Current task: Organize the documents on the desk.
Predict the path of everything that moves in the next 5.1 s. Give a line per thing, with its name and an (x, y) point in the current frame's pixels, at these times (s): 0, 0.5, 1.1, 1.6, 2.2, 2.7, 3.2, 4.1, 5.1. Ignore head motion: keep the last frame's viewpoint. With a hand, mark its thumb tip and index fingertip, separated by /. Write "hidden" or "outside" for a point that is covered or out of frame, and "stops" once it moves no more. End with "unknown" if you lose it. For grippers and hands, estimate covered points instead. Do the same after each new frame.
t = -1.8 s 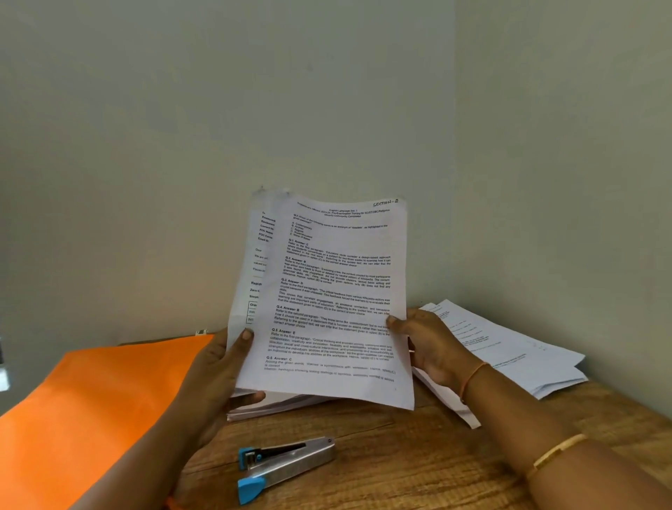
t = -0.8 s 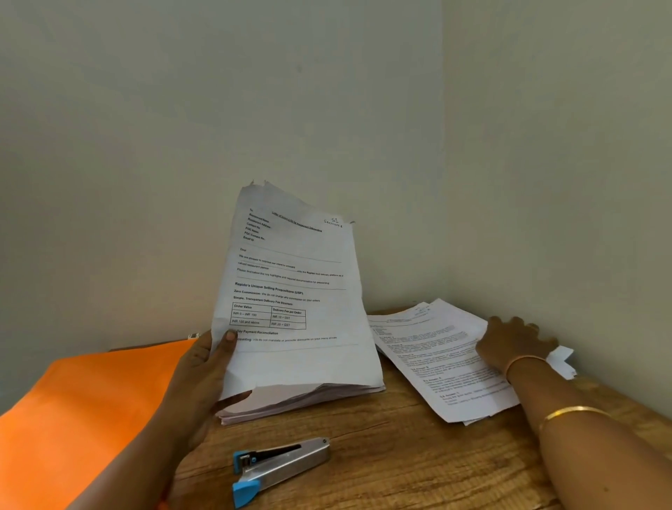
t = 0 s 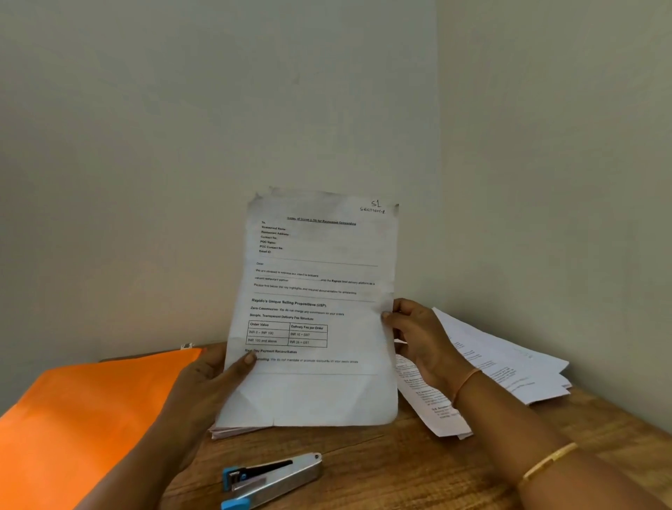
printed form sheet with table: (317, 310) (368, 308) (450, 371) hidden hidden hidden hidden hidden hidden
stack of white documents: (499, 363) (499, 363) (482, 375) (486, 367) (495, 335) (542, 300) (559, 345) (542, 345) (469, 487)
left hand: (263, 366)/(263, 343) (245, 338)/(255, 334) (417, 389)/(400, 378) (424, 370)/(414, 361) (406, 359)/(390, 336) (383, 340)/(364, 312) (362, 318)/(341, 276) (358, 317)/(357, 303) (322, 396)/(314, 385)
right hand: (383, 314)/(371, 310) (426, 316)/(418, 314) (495, 343)/(490, 334) (472, 351)/(478, 339) (480, 325)/(470, 319) (484, 298)/(478, 287) (475, 310)/(475, 286) (477, 312)/(477, 300) (449, 371)/(438, 366)

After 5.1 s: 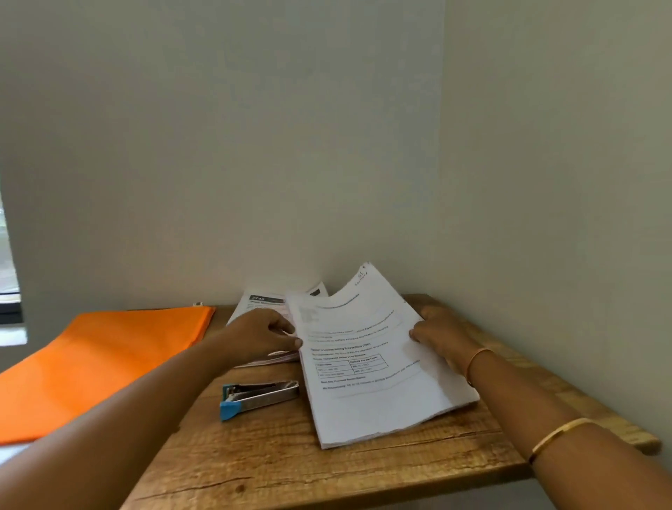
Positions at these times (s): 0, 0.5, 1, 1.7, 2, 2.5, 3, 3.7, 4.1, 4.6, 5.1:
stack of white documents: (370, 360) (355, 350) (315, 343) (292, 330) (300, 372) (292, 378) (292, 380) (289, 376) (295, 379) (289, 376) (288, 379)
silver and blue stapler: (258, 397) (250, 393) (124, 369) (119, 383) stops
left hand: (304, 341)/(299, 333) (254, 402)/(259, 383) (139, 378)/(133, 361) (228, 319)/(204, 304) (238, 341)/(230, 318) (276, 356)/(284, 344) (281, 341)/(275, 326) (238, 351)/(237, 333) (243, 359)/(240, 336) stops
right hand: (413, 334)/(406, 330) (400, 331)/(390, 320) (361, 328)/(360, 326) (339, 331)/(338, 328) (344, 338)/(351, 342) (321, 353)/(332, 336) (307, 396)/(306, 356) (320, 373)/(310, 369) (328, 396)/(329, 372) (330, 352)/(350, 312) (302, 361)/(287, 338)

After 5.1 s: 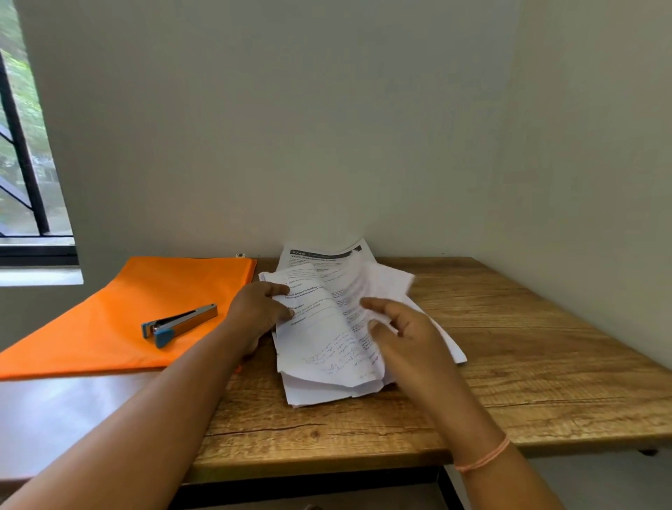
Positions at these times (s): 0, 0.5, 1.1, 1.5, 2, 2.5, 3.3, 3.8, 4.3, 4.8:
left hand: (294, 311)/(289, 287) (291, 292)/(270, 276) (292, 306)/(268, 272) (284, 282)/(287, 286) (291, 294)/(280, 291) (292, 299)/(278, 277) (288, 290)/(290, 293) (290, 284)/(266, 273) (289, 289)/(249, 266) (292, 295)/(289, 292)
right hand: (367, 314)/(351, 290) (340, 345)/(321, 346) (378, 352)/(382, 327) (333, 321)/(313, 275) (340, 328)/(315, 345) (382, 355)/(386, 330) (344, 330)/(344, 288) (373, 327)/(346, 321) (387, 356)/(390, 335) (373, 332)/(379, 285)

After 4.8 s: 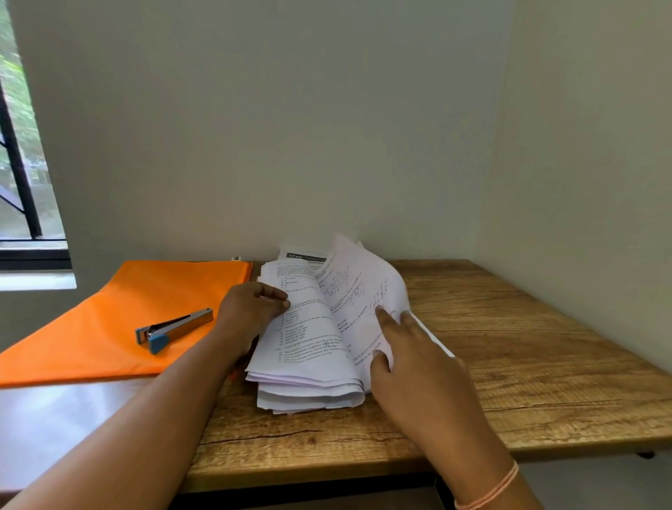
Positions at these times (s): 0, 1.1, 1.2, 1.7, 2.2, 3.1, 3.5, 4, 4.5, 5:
stack of white documents: (334, 328) (336, 332) (336, 332) (337, 334) (336, 331) (337, 333) (337, 335) (317, 336) (304, 331) (325, 322)
left hand: (289, 299)/(286, 296) (285, 295)/(251, 279) (287, 296)/(257, 280) (285, 294)/(269, 285) (286, 296)/(285, 297) (284, 289)/(254, 279) (285, 292)/(254, 279) (286, 292)/(284, 295) (288, 295)/(267, 285) (266, 238)/(297, 262)
right hand: (371, 336)/(377, 289) (379, 349)/(387, 316) (380, 357)/(385, 329) (376, 357)/(385, 342) (367, 328)/(363, 319) (386, 351)/(387, 322) (388, 361)/(390, 339) (362, 347)/(350, 316) (325, 349)/(280, 354) (350, 258)/(344, 279)

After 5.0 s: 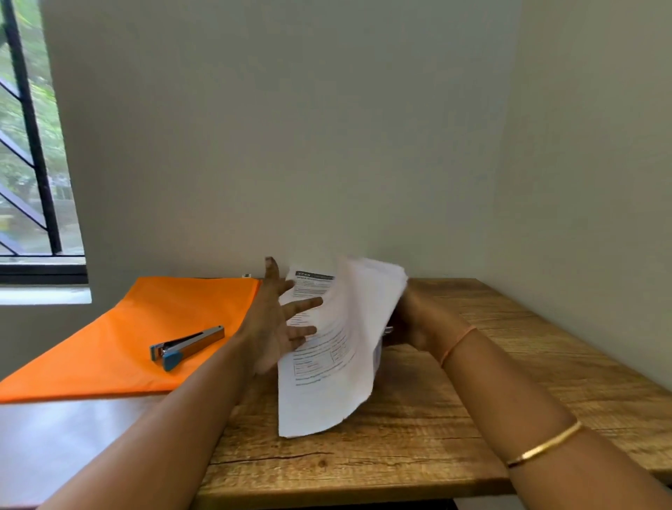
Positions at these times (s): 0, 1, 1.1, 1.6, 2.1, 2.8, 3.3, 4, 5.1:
stack of white documents: (334, 342) (360, 301) (361, 298) (364, 219) (364, 250) (333, 254) (399, 275) (403, 289) (387, 294)
left hand: (278, 259)/(307, 281) (318, 304)/(285, 285) (315, 296)/(298, 282) (320, 227)/(291, 193) (325, 289)/(324, 282) (323, 286)/(314, 272) (302, 271)/(278, 257) (320, 310)/(317, 286) (309, 316)/(309, 300)
right hand: (359, 279)/(353, 300) (408, 299)/(399, 286) (407, 294)/(400, 279) (431, 239)/(430, 220) (416, 317)/(413, 286) (415, 290)/(398, 304) (476, 297)/(466, 286) (497, 290)/(489, 274) (480, 300)/(470, 299)

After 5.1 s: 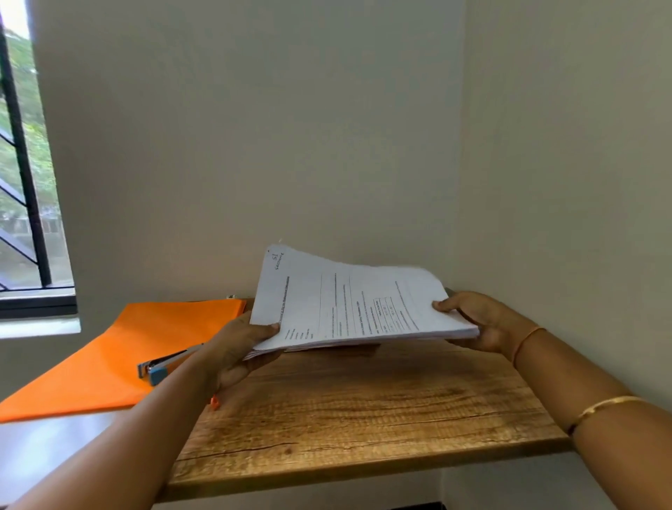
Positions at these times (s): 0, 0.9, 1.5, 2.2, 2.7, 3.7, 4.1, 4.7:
stack of white documents: (352, 305) (369, 273) (348, 268) (332, 283) (331, 278) (356, 284) (354, 276) (351, 301)
left hand: (282, 329)/(283, 315) (279, 298)/(265, 284) (294, 293)/(290, 280) (280, 306)/(274, 298) (299, 308)/(284, 301) (286, 324)/(284, 310) (284, 320)/(282, 303) (291, 341)/(287, 321)
right hand: (433, 306)/(426, 306) (408, 291)/(398, 282) (401, 273)/(388, 265) (397, 288)/(383, 300) (362, 314)/(354, 308) (431, 290)/(420, 286) (434, 283)/(423, 279) (429, 308)/(419, 305)

